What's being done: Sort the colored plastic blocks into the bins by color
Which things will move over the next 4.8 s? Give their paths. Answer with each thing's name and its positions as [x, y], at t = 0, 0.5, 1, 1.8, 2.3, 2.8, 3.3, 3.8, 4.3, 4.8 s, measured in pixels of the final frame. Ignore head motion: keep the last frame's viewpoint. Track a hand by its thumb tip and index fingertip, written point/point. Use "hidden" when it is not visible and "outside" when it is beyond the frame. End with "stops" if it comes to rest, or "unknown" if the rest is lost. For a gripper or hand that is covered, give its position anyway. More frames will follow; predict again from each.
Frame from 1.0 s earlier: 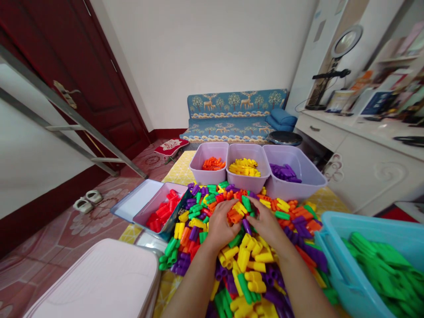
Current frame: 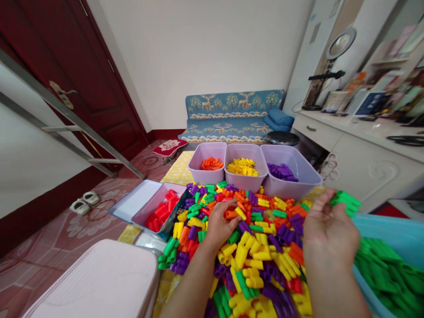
yellow plastic block: [240, 213] [240, 213] [237, 212] [249, 174] hidden hidden hidden hidden hidden hidden
left hand: [240, 217]/[237, 202] [238, 215]/[233, 204] [227, 214]/[229, 199] [222, 208]/[227, 205] [235, 219]/[239, 202] [235, 218]/[240, 206] [229, 206]/[230, 202] [226, 202]/[227, 194] [225, 202]/[222, 195] [229, 205]/[230, 199]
right hand: [344, 201]/[339, 202] [257, 203]/[259, 198] [248, 220]/[238, 203] [261, 193]/[263, 180] [241, 214]/[237, 194] [241, 214]/[234, 203] [239, 213]/[234, 202] [238, 212]/[232, 203] [237, 213]/[232, 209] [239, 206]/[236, 200]

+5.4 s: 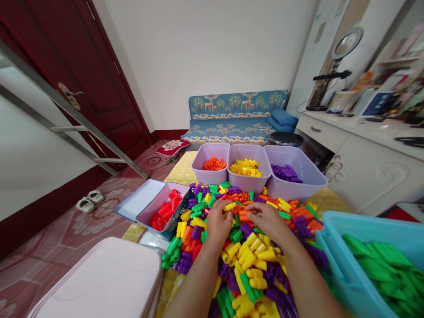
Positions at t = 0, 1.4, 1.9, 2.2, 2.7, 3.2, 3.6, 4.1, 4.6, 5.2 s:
yellow plastic block: [230, 207] [226, 204] [231, 203] [239, 204] [251, 203] hidden hidden hidden hidden hidden
purple plastic block: hidden hidden hidden hidden hidden [262, 211] [262, 216] [255, 214] [291, 173] hidden
left hand: [230, 209]/[233, 203] [232, 208]/[230, 195] [233, 205]/[231, 201] [236, 207]/[241, 201] [233, 205]/[237, 203] [239, 214]/[238, 206] [239, 215]/[238, 206] [239, 213]/[238, 207] [239, 214]/[237, 207] [229, 208]/[221, 195]
right hand: [248, 214]/[243, 211] [242, 215]/[237, 196] [241, 211]/[238, 195] [241, 207]/[238, 202] [254, 203]/[251, 196] [261, 212]/[259, 203] [256, 219]/[258, 212] [256, 208]/[253, 207] [288, 189]/[295, 178] [252, 213]/[254, 205]

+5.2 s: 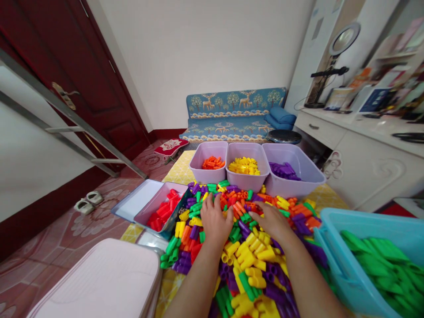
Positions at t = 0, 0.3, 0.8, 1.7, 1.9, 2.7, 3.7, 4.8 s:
left hand: [228, 207]/[220, 194] [234, 211]/[230, 198] [237, 210]/[236, 198] [231, 206]/[227, 194] [236, 209]/[232, 195] [231, 205]/[233, 199] [230, 205]/[233, 203] [232, 209]/[237, 208]
right hand: [251, 212]/[253, 204] [240, 214]/[241, 198] [242, 215]/[240, 192] [239, 212]/[236, 203] [239, 209]/[236, 201] [245, 199]/[245, 196] [238, 229]/[233, 211] [299, 187]/[291, 188]

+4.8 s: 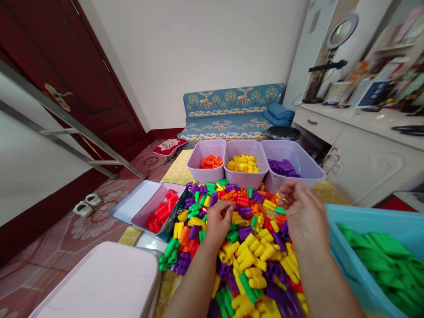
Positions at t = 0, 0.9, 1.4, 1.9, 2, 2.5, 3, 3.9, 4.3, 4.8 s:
green plastic block: hidden [236, 214] [231, 210] [222, 205] [222, 206] [222, 206] hidden hidden hidden hidden
left hand: [232, 207]/[236, 206] [231, 204]/[235, 199] [234, 213]/[238, 199] [225, 206]/[227, 195] [224, 207]/[228, 197] [225, 208]/[230, 200] [235, 204]/[238, 198] [237, 246]/[237, 214] [243, 227]/[233, 202] [238, 230]/[236, 202]
right hand: [299, 185]/[291, 185] [245, 214]/[247, 201] [243, 211]/[233, 196] [242, 204]/[241, 202] [244, 205]/[241, 206] [250, 200]/[248, 194] [246, 226]/[246, 204] [245, 225]/[241, 200] [285, 287]/[296, 252] [244, 222]/[251, 202]

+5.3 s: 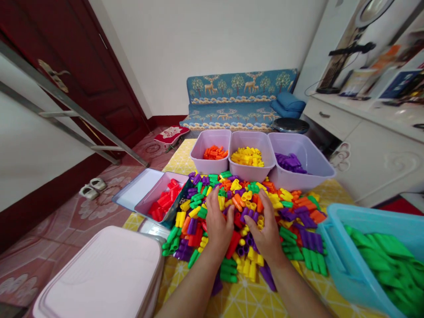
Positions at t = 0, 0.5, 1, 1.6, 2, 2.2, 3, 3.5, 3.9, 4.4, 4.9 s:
yellow plastic block: hidden [243, 199] [243, 199] [240, 199] [246, 191] [250, 176] hidden hidden hidden hidden hidden
orange plastic block: [237, 203] [237, 203] [237, 203] [231, 189] [226, 191] [227, 190] [228, 202] hidden hidden hidden hidden
green plastic block: hidden hidden hidden hidden hidden hidden [243, 195] [263, 180] hidden hidden hidden
left hand: [229, 205]/[219, 187] [237, 213]/[236, 198] [236, 212]/[235, 198] [231, 199]/[232, 180] [234, 195]/[229, 180] [234, 195]/[230, 183] [241, 200]/[238, 186] [234, 194]/[238, 195] [232, 194]/[235, 191] [232, 199]/[231, 182] [233, 204]/[238, 186]
right hand: [249, 214]/[260, 193] [249, 217]/[248, 199] [243, 210]/[246, 193] [240, 203]/[240, 195] [245, 194]/[244, 188] [246, 180]/[245, 174] [248, 190]/[242, 187] [263, 184]/[265, 178] [359, 196]/[336, 174] [240, 204]/[239, 183] [241, 203]/[238, 186]

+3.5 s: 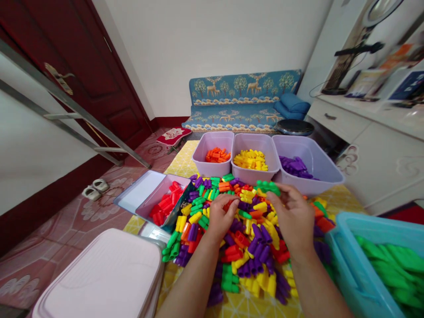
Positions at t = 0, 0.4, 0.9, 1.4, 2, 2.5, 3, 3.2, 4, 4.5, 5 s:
yellow plastic block: hidden hidden [243, 198] [247, 204] [256, 206] stops
green plastic block: hidden hidden hidden [229, 203] [235, 203] [237, 199] [236, 204] [235, 205] hidden hidden hidden
left hand: [237, 200]/[241, 201] [235, 200]/[238, 197] [235, 205]/[234, 187] [236, 210]/[241, 192] [239, 206]/[244, 196] [232, 203]/[239, 196] [233, 210]/[242, 199] [235, 211]/[242, 200] [222, 161]/[227, 154] [234, 188]/[234, 176] [234, 203]/[238, 185]
right hand: [269, 192]/[270, 185] [376, 208]/[348, 182] [243, 210]/[243, 189] [244, 210]/[241, 191] [246, 206]/[243, 192] [246, 205]/[243, 195] [247, 205]/[243, 193] [248, 202]/[248, 190] [247, 204]/[245, 195] stops

